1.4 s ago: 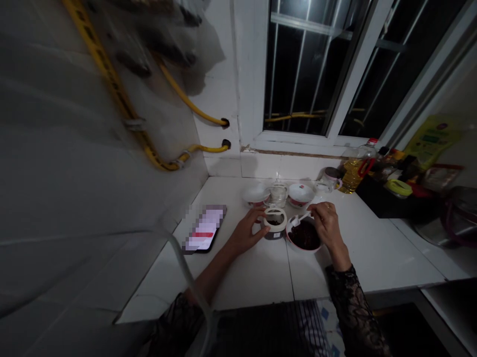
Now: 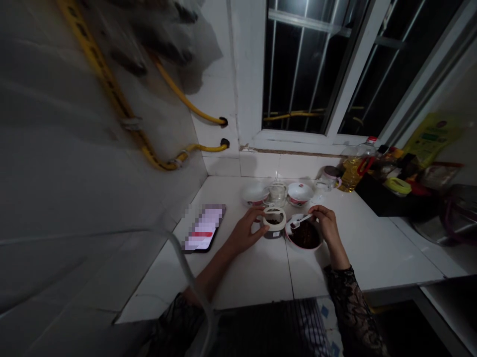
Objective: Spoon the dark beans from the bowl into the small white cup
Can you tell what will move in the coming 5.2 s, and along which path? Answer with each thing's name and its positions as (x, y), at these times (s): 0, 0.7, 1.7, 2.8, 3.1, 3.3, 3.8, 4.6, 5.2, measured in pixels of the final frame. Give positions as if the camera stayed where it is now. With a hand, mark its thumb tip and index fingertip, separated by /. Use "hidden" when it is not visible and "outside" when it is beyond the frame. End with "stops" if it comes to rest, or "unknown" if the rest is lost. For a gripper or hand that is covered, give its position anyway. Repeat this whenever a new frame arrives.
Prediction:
small white plastic spoon: (301, 220) (293, 209) (300, 225) (293, 206) (289, 211) (307, 207) (299, 221) (303, 221) (293, 207)
right hand: (313, 213)/(308, 213) (305, 206)/(295, 205) (310, 214)/(306, 216) (306, 202)/(298, 202) (300, 211)/(289, 210) (320, 204)/(312, 205) (303, 215)/(297, 213) (311, 209)/(308, 211) (303, 201)/(300, 203)

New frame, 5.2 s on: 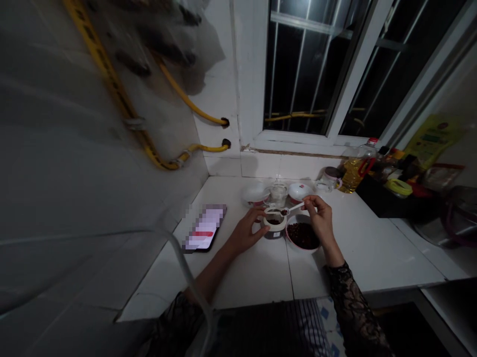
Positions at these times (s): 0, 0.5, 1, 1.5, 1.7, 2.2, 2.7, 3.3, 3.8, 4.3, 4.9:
small white plastic spoon: (294, 208) (302, 215) (302, 222) (303, 222) (302, 220) (281, 214) (300, 226) (301, 224) (301, 222) (282, 212) (298, 226)
right hand: (304, 202)/(301, 204) (313, 207)/(307, 208) (312, 213)/(307, 214) (314, 212)/(310, 213) (313, 211)/(311, 212) (294, 213)/(285, 215) (309, 215)/(303, 217) (312, 213)/(309, 214) (313, 212)/(310, 213) (295, 210)/(288, 211) (308, 216)/(302, 220)

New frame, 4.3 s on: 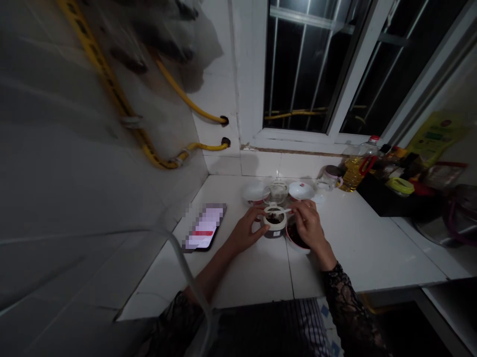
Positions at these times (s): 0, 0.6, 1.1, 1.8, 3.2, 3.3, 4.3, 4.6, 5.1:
small white plastic spoon: (282, 211) (298, 225) (302, 223) (296, 210) (302, 223) (302, 223) (287, 212) (303, 219) (300, 223)
right hand: (295, 209)/(288, 210) (308, 215)/(303, 218) (313, 212)/(309, 213) (309, 203)/(306, 204) (312, 212)/(309, 214) (312, 212)/(309, 213) (301, 210)/(292, 210) (313, 210)/(306, 212) (309, 215)/(303, 216)

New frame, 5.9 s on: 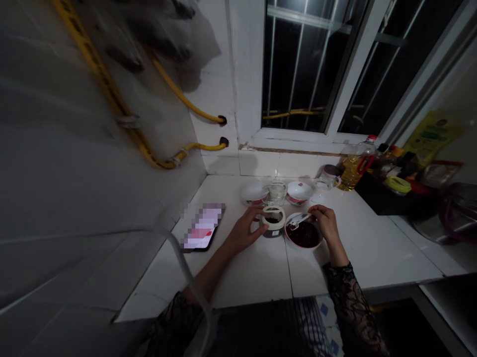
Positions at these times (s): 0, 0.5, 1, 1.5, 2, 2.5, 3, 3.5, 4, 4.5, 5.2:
small white plastic spoon: (300, 220) (294, 206) (304, 219) (300, 225) (297, 224) (299, 223) (300, 211) (299, 210) (299, 224) (300, 222) (280, 213)
right hand: (312, 212)/(309, 213) (307, 202)/(301, 203) (313, 209)/(307, 211) (309, 214)/(305, 216) (306, 214)/(302, 216) (309, 214)/(305, 215) (312, 204)/(309, 205) (312, 206)/(304, 207) (308, 214)/(303, 217) (312, 211)/(309, 213) (294, 211)/(286, 212)

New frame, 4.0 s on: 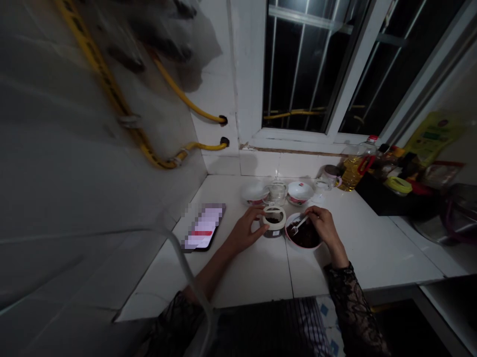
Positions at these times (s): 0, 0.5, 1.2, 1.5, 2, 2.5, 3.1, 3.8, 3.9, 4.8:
small white plastic spoon: (300, 224) (301, 222) (281, 213) (299, 210) (298, 225) (301, 222) (298, 210) (300, 225) (296, 227) (300, 224)
right hand: (308, 214)/(304, 217) (312, 211)/(309, 213) (294, 211)/(286, 212) (312, 206)/(305, 207) (306, 214)/(300, 218) (312, 211)/(308, 213) (310, 203)/(307, 205) (308, 213)/(303, 215) (304, 216)/(299, 219) (311, 214)/(306, 216)

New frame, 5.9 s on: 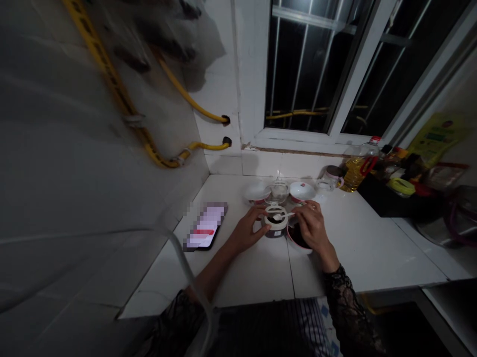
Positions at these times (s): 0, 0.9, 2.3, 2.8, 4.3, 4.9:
small white plastic spoon: (285, 214) (302, 225) (304, 223) stops
right hand: (300, 214)/(291, 216) (312, 215)/(308, 217) (315, 214)/(311, 216) (316, 213)/(312, 214) (314, 214)/(310, 215) (316, 211)/(314, 212)

